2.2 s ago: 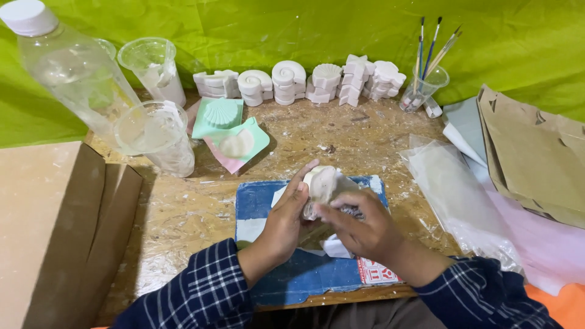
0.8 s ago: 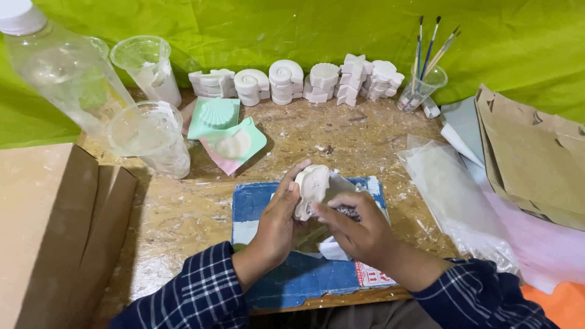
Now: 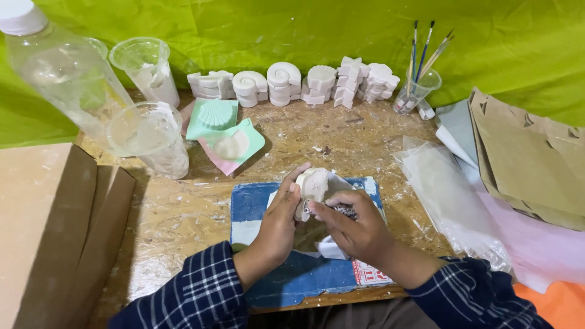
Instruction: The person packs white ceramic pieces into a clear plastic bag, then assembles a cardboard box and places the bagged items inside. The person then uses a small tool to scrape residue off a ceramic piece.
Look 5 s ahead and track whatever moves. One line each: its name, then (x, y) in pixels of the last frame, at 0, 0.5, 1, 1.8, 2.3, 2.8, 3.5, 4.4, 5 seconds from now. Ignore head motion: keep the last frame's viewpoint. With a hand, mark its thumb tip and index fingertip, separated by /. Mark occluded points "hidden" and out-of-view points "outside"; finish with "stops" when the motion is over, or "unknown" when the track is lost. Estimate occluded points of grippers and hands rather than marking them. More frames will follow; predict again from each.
small patterned metal scraping tool: (337, 210) (332, 217) (330, 218) (331, 218) (334, 214) (340, 215) (355, 191) (356, 194) (344, 210)
left hand: (289, 188)/(305, 169) (288, 187)/(302, 166) (289, 186)/(303, 162) (289, 189)/(299, 163) (299, 193)/(309, 165) (303, 196)/(314, 169) (304, 197)/(315, 170) (300, 191)/(314, 167) (299, 190)/(314, 166)
right hand: (323, 217)/(309, 209) (324, 220)/(309, 215) (321, 222)/(306, 215) (323, 222)/(308, 217) (328, 218)/(313, 210) (326, 219)/(315, 211) (338, 200)/(329, 187) (336, 205)/(329, 193) (331, 214)/(322, 203)

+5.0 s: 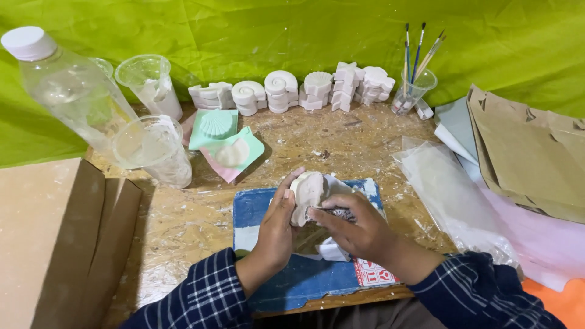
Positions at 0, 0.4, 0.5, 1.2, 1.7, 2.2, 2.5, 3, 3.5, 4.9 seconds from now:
white ceramic piece: (307, 195) (305, 196) (306, 194) (306, 196) (310, 195) (314, 200) (314, 203) (317, 206) (317, 208) (310, 195)
small patterned metal scraping tool: (337, 213) (345, 194) (340, 208) (345, 193) (352, 186) (355, 187) (355, 188) (356, 190) (352, 193) (343, 205)
left hand: (291, 194)/(305, 170) (291, 194)/(304, 170) (290, 194)/(304, 170) (289, 187)/(310, 165) (289, 194)/(305, 168) (294, 198)/(311, 171) (304, 204)/(318, 178) (306, 205)/(320, 180) (307, 207)/(322, 181) (295, 198)/(305, 171)
right hand: (325, 217)/(314, 207) (329, 207)/(319, 195) (325, 216)/(313, 206) (330, 196)/(323, 184) (339, 189)/(333, 176) (340, 190)/(335, 177) (339, 197)/(337, 181) (339, 199)/(333, 187) (335, 202)/(328, 193) (327, 213)/(316, 203)

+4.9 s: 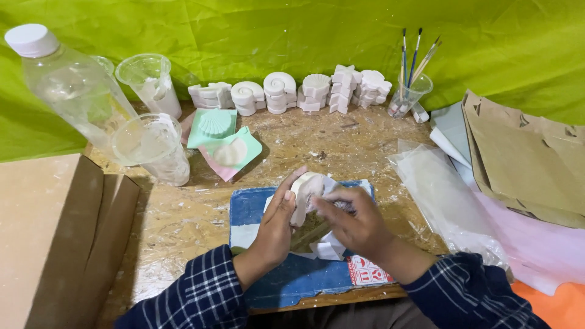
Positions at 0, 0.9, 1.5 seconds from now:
small patterned metal scraping tool: (339, 205) (324, 220) (328, 213)
left hand: (291, 198)/(302, 170) (281, 191)/(296, 171) (291, 197)/(303, 175)
right hand: (324, 213)/(312, 203) (313, 225)/(301, 215) (312, 229)/(301, 218)

